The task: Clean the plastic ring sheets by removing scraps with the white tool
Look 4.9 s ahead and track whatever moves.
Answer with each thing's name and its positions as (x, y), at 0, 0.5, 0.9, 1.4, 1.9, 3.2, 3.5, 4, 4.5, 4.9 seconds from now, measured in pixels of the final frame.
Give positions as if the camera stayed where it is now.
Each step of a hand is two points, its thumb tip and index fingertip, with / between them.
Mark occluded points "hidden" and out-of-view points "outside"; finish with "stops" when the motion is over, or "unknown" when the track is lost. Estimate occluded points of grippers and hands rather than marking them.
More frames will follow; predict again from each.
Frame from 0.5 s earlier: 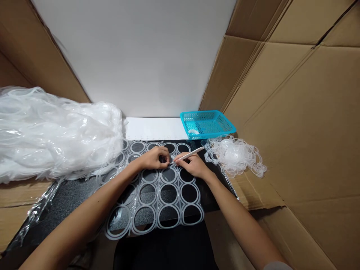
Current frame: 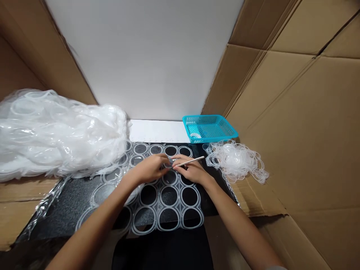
white pen-like tool: (190, 161) (182, 172) (209, 141) (242, 162) (189, 171) (201, 165) (231, 164) (165, 169) (166, 168) (163, 194)
translucent plastic ring sheet: (149, 187) (142, 188) stops
left hand: (169, 168)/(172, 169) (174, 192)/(179, 181) (172, 193)/(177, 184) (169, 202)/(174, 199) (167, 205)/(173, 198) (170, 203)/(174, 194) (167, 211)/(173, 201) (147, 203)/(152, 192) (147, 202)/(151, 193) (149, 203)/(155, 192)
right hand: (174, 168)/(171, 168) (171, 166)/(164, 165) (197, 133)/(192, 132) (219, 162)/(212, 163) (171, 179)/(171, 182) (191, 156)/(184, 153) (224, 157)/(220, 155) (150, 179)/(149, 183) (150, 180)/(149, 184) (148, 189)/(143, 187)

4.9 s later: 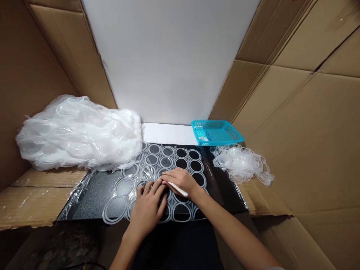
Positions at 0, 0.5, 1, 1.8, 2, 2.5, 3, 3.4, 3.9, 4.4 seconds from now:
white pen-like tool: (176, 187) (174, 153) (176, 156) (176, 152) (176, 152) (173, 164) (175, 150) (179, 144) (177, 146) (175, 138)
left hand: (163, 195)/(168, 186) (163, 196)/(167, 187) (164, 195)/(170, 182) (175, 192)/(176, 179) (175, 192)/(176, 179) (175, 194)/(177, 179) stops
right hand: (163, 182)/(158, 181) (165, 152)/(160, 154) (165, 161)/(160, 162) (165, 160)/(166, 166) (165, 161)/(165, 166) (166, 158)/(161, 157) (167, 151)/(165, 151) (168, 148)/(170, 152) (167, 151)/(166, 153) (172, 137)/(168, 136)

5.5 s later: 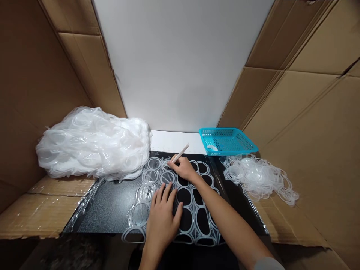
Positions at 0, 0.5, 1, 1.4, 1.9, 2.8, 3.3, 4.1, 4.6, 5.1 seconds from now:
white pen-like tool: (179, 154) (171, 168) (168, 161) (166, 155) (165, 155) (157, 168) (169, 148) (182, 166) (182, 167) (181, 191)
right hand: (167, 162)/(170, 167) (165, 165)/(162, 164) unknown

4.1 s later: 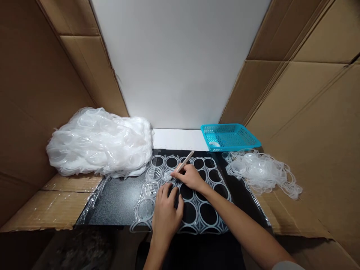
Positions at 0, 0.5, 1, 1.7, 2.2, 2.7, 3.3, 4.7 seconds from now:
white pen-like tool: (184, 162) (185, 163) (184, 186) (189, 176) (181, 174) (185, 199) (183, 175) (183, 190)
left hand: (178, 195)/(180, 188) (178, 195)/(180, 189) (178, 195)/(181, 188) (168, 200)/(170, 197) (163, 209)/(169, 202) (164, 208)/(169, 202) (164, 208)/(168, 200) (166, 207)/(169, 196)
right hand: (171, 174)/(174, 176) (171, 174)/(173, 177) (170, 180)/(165, 177) (174, 180)/(170, 175) (169, 190)/(172, 191) (170, 202)/(164, 203) (170, 190)/(170, 192) (170, 197)/(165, 197)

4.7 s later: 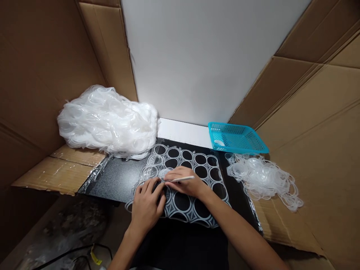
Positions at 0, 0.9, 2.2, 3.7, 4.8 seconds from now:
white pen-like tool: (180, 179) (160, 175) (166, 168) (166, 169) (167, 152)
left hand: (161, 192)/(166, 183) (150, 198)/(155, 191) (143, 195)/(148, 185) (145, 194)/(149, 185) (143, 197)/(147, 189)
right hand: (167, 183)/(162, 183) (152, 173)/(148, 169) (150, 175)/(155, 180) (150, 177)/(152, 180) (158, 152)/(154, 152)

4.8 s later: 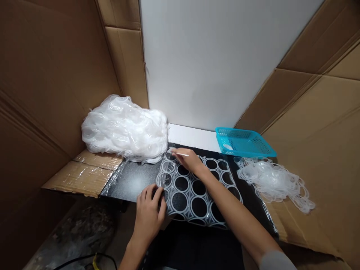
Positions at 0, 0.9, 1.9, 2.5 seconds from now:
white pen-like tool: (181, 154) (183, 157) (188, 143) (191, 161)
left hand: (161, 197)/(164, 190) (172, 184)/(174, 179) (173, 184)/(173, 181) (171, 184)/(173, 182)
right hand: (173, 154)/(169, 155) (171, 164)/(173, 168) (179, 143)/(174, 142) (180, 158)/(175, 156)

